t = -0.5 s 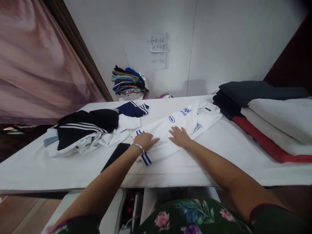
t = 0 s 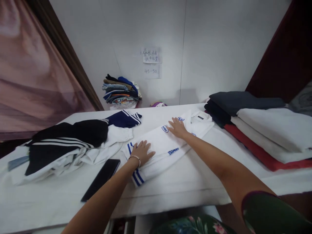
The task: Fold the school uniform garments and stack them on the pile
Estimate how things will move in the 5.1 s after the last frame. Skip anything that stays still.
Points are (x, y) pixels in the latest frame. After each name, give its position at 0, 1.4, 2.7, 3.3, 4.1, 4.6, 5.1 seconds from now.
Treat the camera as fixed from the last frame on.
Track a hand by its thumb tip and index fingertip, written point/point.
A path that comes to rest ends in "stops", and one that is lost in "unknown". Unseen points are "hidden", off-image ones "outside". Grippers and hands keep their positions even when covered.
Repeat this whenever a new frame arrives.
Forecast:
white uniform top with blue stripes: (168, 140) (174, 138) (186, 162) (191, 137) (185, 149) (177, 160) (179, 159)
left hand: (154, 152)/(150, 145) (134, 146)/(134, 144) (166, 165)/(170, 155) (177, 126)/(177, 132) (168, 140)/(166, 140) (160, 146)/(160, 148) (165, 141)/(168, 137)
right hand: (168, 128)/(169, 122) (162, 168)/(148, 158) (203, 170)/(194, 163) (209, 130)/(202, 133) (197, 150)/(197, 139) (195, 150)/(191, 148) (193, 153)/(192, 144)

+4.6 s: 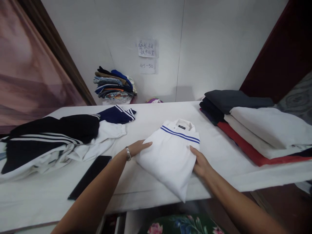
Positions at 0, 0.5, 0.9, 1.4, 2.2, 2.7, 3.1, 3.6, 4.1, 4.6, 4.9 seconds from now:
white uniform top with blue stripes: (170, 156) (171, 155) (177, 138) (173, 145) (176, 144) (175, 147) (174, 148) stops
left hand: (153, 143)/(154, 144) (158, 137)/(161, 133) (166, 125)/(164, 120) (161, 130)/(160, 130) (150, 137)/(149, 135) (147, 142)/(147, 137) (146, 142)/(147, 137) (156, 141)/(155, 134) unknown
right hand: (188, 147)/(184, 144) (186, 149)/(185, 141) (191, 132)/(192, 125) (190, 136)/(192, 129) (192, 164)/(192, 156) (189, 176)/(191, 155) (170, 156)/(168, 143) (166, 152)/(166, 142) (170, 134)/(171, 127) (182, 125)/(186, 119) (183, 126)/(185, 120)

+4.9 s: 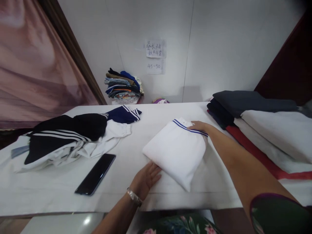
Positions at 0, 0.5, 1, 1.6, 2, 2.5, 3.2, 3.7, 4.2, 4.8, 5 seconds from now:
white uniform top with blue stripes: (177, 151) (172, 145) (170, 151) (169, 150) (170, 151) (167, 153) (169, 152) (168, 153) (168, 153) (172, 152) (171, 151)
left hand: (153, 160)/(157, 160) (151, 138)/(149, 136) (144, 155)/(139, 144) (136, 174)/(148, 157) (132, 176)/(146, 160) (152, 145)/(148, 136) (151, 128)/(151, 128) (150, 124)/(149, 130) (151, 127)/(149, 127) (162, 141)/(160, 134) (156, 136)/(154, 130)
right hand: (187, 129)/(191, 122) (196, 135)/(197, 130) (198, 160)/(200, 144) (201, 168)/(187, 164) (201, 174)/(187, 166) (172, 147)/(174, 136) (174, 145)/(178, 136) (174, 144)/(177, 136) (174, 142)/(177, 135) (179, 133)/(182, 129) (188, 131)/(189, 128)

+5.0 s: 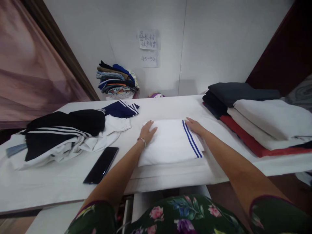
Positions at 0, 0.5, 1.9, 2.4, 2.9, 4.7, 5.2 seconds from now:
white uniform top with blue stripes: (171, 141) (170, 141) (164, 139) (167, 132) (183, 121) (282, 100) (309, 96)
left hand: (156, 128)/(153, 122) (145, 139)/(148, 143) unknown
right hand: (186, 121)/(187, 119) (210, 150)/(208, 145) (191, 143)/(188, 140) (190, 138)/(188, 135) (227, 114)/(218, 109) outside unknown

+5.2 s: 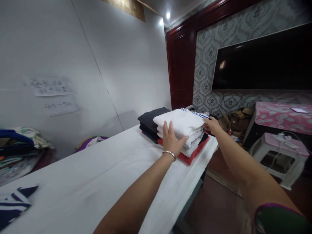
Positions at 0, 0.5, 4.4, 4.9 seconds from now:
white uniform top with blue stripes: (180, 121) (179, 121) hidden (154, 129)
black uniform top with white stripes: hidden hidden (131, 190) (119, 208)
left hand: (187, 136)/(173, 121) (185, 139)/(185, 128) (151, 209)/(153, 192) (83, 203)/(84, 199)

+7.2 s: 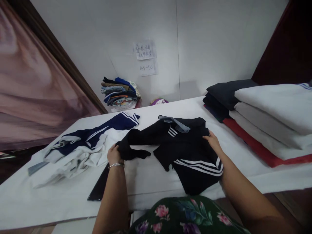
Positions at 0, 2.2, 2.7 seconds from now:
black uniform top with white stripes: (183, 151) (166, 116) hidden
left hand: (118, 144)/(116, 142) (82, 81)/(93, 87) unknown

